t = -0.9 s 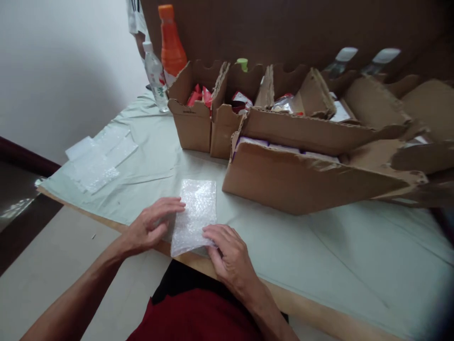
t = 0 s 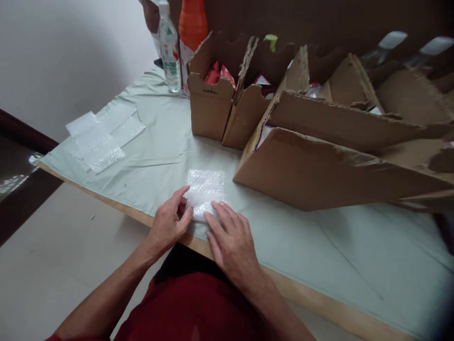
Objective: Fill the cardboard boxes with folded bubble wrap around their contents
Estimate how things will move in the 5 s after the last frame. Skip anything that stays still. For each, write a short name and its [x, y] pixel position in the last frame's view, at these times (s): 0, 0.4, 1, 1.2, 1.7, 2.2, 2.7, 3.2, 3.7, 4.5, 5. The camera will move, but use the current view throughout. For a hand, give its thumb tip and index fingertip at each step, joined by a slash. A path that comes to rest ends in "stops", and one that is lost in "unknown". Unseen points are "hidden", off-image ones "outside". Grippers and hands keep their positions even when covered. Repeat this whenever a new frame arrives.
bubble wrap sheet: [205, 194] [212, 197] [215, 214] [214, 211] [251, 215] [244, 216] [245, 225] outside [354, 133] [339, 152] [343, 146]
left hand: [190, 207]/[190, 188] [190, 215]/[194, 215] [191, 232]/[206, 223] [194, 232]/[206, 227] [218, 217]/[233, 211] [217, 199]/[222, 190] [218, 199]/[214, 184] [271, 140]/[284, 153] [289, 121]/[288, 135] [277, 141]/[274, 146] [314, 115]/[313, 126]
right hand: [215, 229]/[203, 215] [223, 227]/[228, 198] [237, 244]/[226, 234] [242, 237]/[228, 231] [310, 242]/[309, 219] [298, 247]/[291, 235] [274, 240]/[276, 223] unknown

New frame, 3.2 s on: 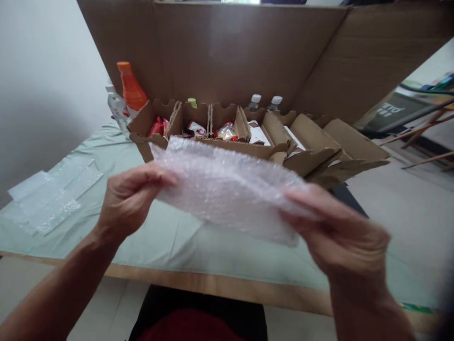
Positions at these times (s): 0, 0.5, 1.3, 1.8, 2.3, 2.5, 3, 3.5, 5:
bubble wrap sheet: [227, 189] [234, 156] [236, 167] [234, 164] [234, 164] [234, 164] [228, 221] [250, 268] [198, 195]
cardboard box of purple-and-white packs: [238, 152] [238, 152] [238, 152] [238, 152] [238, 152] [238, 152] [237, 230] outside [199, 210]
left hand: [166, 176]/[171, 183] [201, 154]/[204, 163] [201, 167]/[201, 171] [208, 151]/[212, 156] unknown

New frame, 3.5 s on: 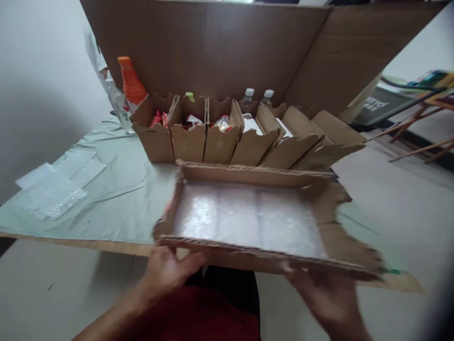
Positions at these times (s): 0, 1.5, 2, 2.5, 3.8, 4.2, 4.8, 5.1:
bubble wrap sheet: [245, 220] [199, 173] [107, 173] [87, 140] [120, 117] stops
cardboard box of purple-and-white packs: [255, 237] [203, 184] [110, 188] [105, 142] [121, 130] stops
left hand: [201, 232]/[189, 213] [171, 218]/[149, 181] [104, 220]/[73, 214] [121, 158]/[61, 149] [151, 169]/[131, 149] unknown
right hand: [278, 241]/[281, 213] [237, 203]/[243, 183] [166, 187]/[169, 156] [174, 192]/[169, 181] [175, 189]/[170, 187] [171, 198]/[168, 190] [175, 214]/[171, 203] [175, 214]/[170, 203]

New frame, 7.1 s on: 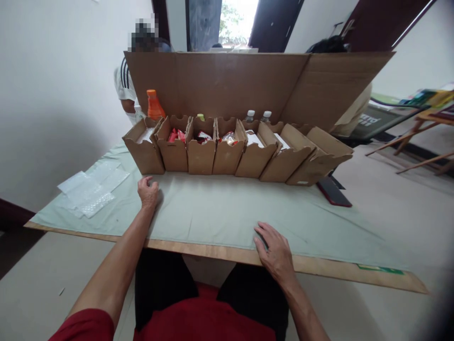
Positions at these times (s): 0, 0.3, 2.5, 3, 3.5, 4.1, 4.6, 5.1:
cardboard box with white label: [321, 157] [321, 157] [327, 179] [320, 187] [332, 189] [346, 181] [324, 162] [324, 162]
bubble wrap sheet: hidden hidden [329, 171] [327, 176] [334, 195] [355, 192] [332, 168] [291, 181]
right hand: [257, 237]/[253, 229] [257, 237]/[253, 229] [334, 181]/[332, 186] [326, 190]/[325, 196] [352, 205]/[334, 206] [379, 198]/[360, 198] [354, 165]/[337, 160] unknown

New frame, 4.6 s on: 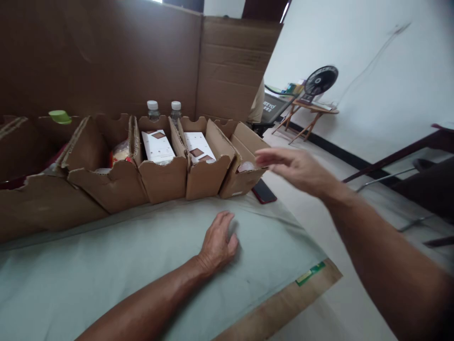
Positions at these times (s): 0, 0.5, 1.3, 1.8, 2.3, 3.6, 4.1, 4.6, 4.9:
bubble wrap sheet: [248, 167] [208, 199] [102, 285] outside outside [54, 335] stops
left hand: [232, 237]/[235, 214] [232, 235]/[238, 223] [108, 295]/[117, 280] outside/[72, 340] outside outside/[161, 304] outside/[159, 303] outside/[157, 302] outside/[9, 332]

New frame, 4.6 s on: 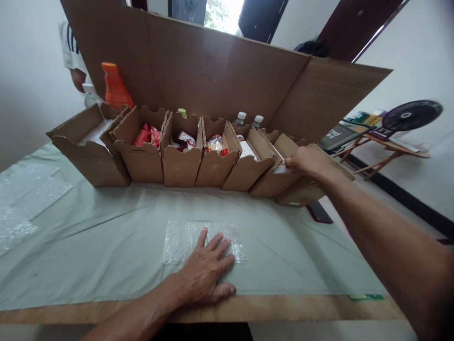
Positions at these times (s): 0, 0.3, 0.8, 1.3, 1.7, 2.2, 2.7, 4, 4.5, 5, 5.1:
folded bubble wrap piece: hidden [288, 173] [209, 249] [211, 249] [207, 244] [196, 240] stops
folded bubble wrap piece: hidden hidden hidden hidden [288, 143] [218, 242] stops
folded bubble wrap piece: hidden hidden hidden hidden hidden hidden hidden hidden hidden [208, 114] [204, 154]
left hand: [235, 294]/[234, 261] [221, 254]/[219, 224] [205, 250]/[210, 238] [205, 258]/[211, 235] [194, 250]/[207, 239] [199, 254]/[208, 238] [206, 260]/[208, 244] [213, 254]/[216, 232] [214, 252]/[216, 231] [187, 231]/[191, 210] [172, 221]/[172, 200]

